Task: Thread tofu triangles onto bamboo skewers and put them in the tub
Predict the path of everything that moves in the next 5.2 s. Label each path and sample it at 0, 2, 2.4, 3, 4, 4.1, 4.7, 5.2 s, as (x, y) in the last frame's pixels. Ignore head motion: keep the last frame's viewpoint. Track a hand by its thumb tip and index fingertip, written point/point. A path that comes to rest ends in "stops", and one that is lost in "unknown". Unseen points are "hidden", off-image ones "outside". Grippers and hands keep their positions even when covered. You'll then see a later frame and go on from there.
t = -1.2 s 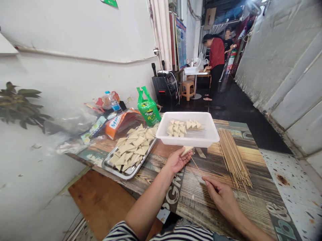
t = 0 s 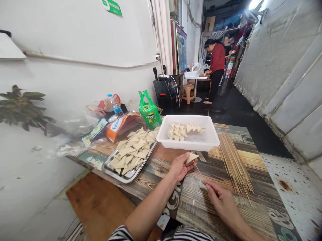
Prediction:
bamboo skewer: (200, 173) hidden hidden (193, 168) (190, 174) (190, 174) (190, 172) (187, 171)
tofu triangle: (192, 157) hidden hidden (198, 174) (195, 179) (195, 179) (195, 177) (192, 178)
tofu triangle: hidden hidden (157, 143) (177, 152) (176, 154) stops
left hand: (189, 154)/(192, 154) (140, 146)/(140, 147) (156, 145)/(159, 144) (176, 153)/(176, 146) (174, 152)/(176, 152) stops

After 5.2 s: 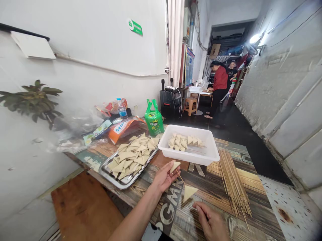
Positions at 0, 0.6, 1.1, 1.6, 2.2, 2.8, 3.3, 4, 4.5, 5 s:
bamboo skewer: (185, 184) (188, 185) (188, 185) (188, 184) (190, 181) (190, 182) (191, 182) (193, 182) (198, 182) (190, 184)
tofu triangle: (189, 192) (192, 192) (192, 192) (192, 191) (194, 189) (194, 188) (194, 188) (195, 188) (200, 187) (194, 191)
tofu triangle: (175, 165) (178, 165) (179, 166) (182, 168) (189, 175) (189, 177) (189, 177) (190, 178) (196, 175) (189, 180)
tofu triangle: hidden hidden hidden hidden hidden hidden hidden hidden (187, 165) (179, 160)
left hand: (173, 164)/(174, 162) (175, 163)/(176, 162) (176, 164)/(178, 163) (178, 166)/(179, 165) (186, 172)/(188, 172) (185, 172)/(187, 168) (137, 146)/(136, 140) (142, 144)/(141, 142) (184, 164)/(186, 162) (177, 159)/(179, 159)
right hand: (198, 208)/(192, 208) (201, 211)/(195, 205) (201, 211)/(196, 206) (201, 211)/(195, 206) (201, 209)/(196, 202) (204, 209)/(199, 200) unknown

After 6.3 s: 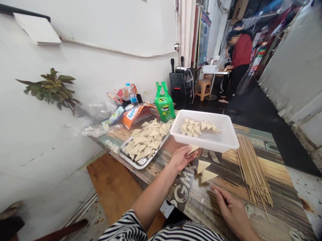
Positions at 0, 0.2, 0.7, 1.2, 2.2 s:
left hand: (192, 148)/(192, 147) (193, 148)/(194, 148) (194, 149)/(196, 148) (195, 150)/(198, 151) (192, 146)/(195, 149)

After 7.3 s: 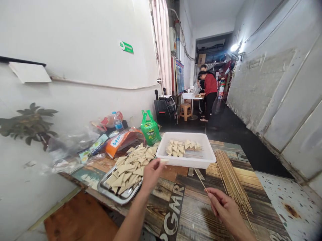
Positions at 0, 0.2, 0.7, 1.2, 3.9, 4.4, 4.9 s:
bamboo skewer: (204, 187) (206, 189) (201, 196) (201, 197) hidden hidden (197, 189)
tofu triangle: (164, 161) (188, 171) (188, 176) (189, 177) (185, 174) (189, 178) (193, 181)
left hand: (165, 163)/(165, 160) (186, 169)/(188, 168) (187, 173)/(189, 173) (188, 174)/(190, 174) (184, 170)/(184, 169) unknown
right hand: (209, 194)/(205, 191) (209, 197)/(205, 193) (206, 206)/(201, 201) (205, 205)/(201, 200) unknown

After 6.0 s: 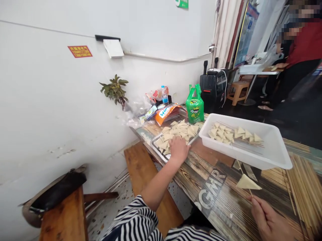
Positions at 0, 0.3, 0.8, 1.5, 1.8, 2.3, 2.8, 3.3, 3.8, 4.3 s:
bamboo skewer: (246, 179) (248, 183) (241, 180) (235, 179) (231, 182) (230, 184) (230, 185) (229, 183) (231, 182) (233, 182)
tofu triangle: (247, 183) (248, 184) (243, 184) (240, 190) (238, 193) (237, 196) (236, 196) (236, 196) (237, 194) (237, 192)
tofu triangle: hidden hidden hidden (224, 156) (215, 154) (211, 151) (212, 152) (213, 153) (218, 154) (222, 157)
left hand: (190, 145)/(185, 142) (187, 144)/(183, 144) (184, 145)/(182, 142) (223, 158)/(223, 155) (214, 151)/(217, 152) (210, 149)/(213, 149) (210, 148)/(212, 149) (212, 150)/(214, 150) (216, 153)/(215, 153) (221, 156)/(219, 156)
right hand: (252, 204)/(248, 199) (253, 205)/(245, 198) (252, 205)/(243, 199) (249, 211)/(242, 204) (248, 218)/(241, 210) (248, 218)/(241, 211) (248, 219)/(240, 210) (247, 218)/(239, 211) (249, 215)/(239, 210) (247, 213)/(240, 208)

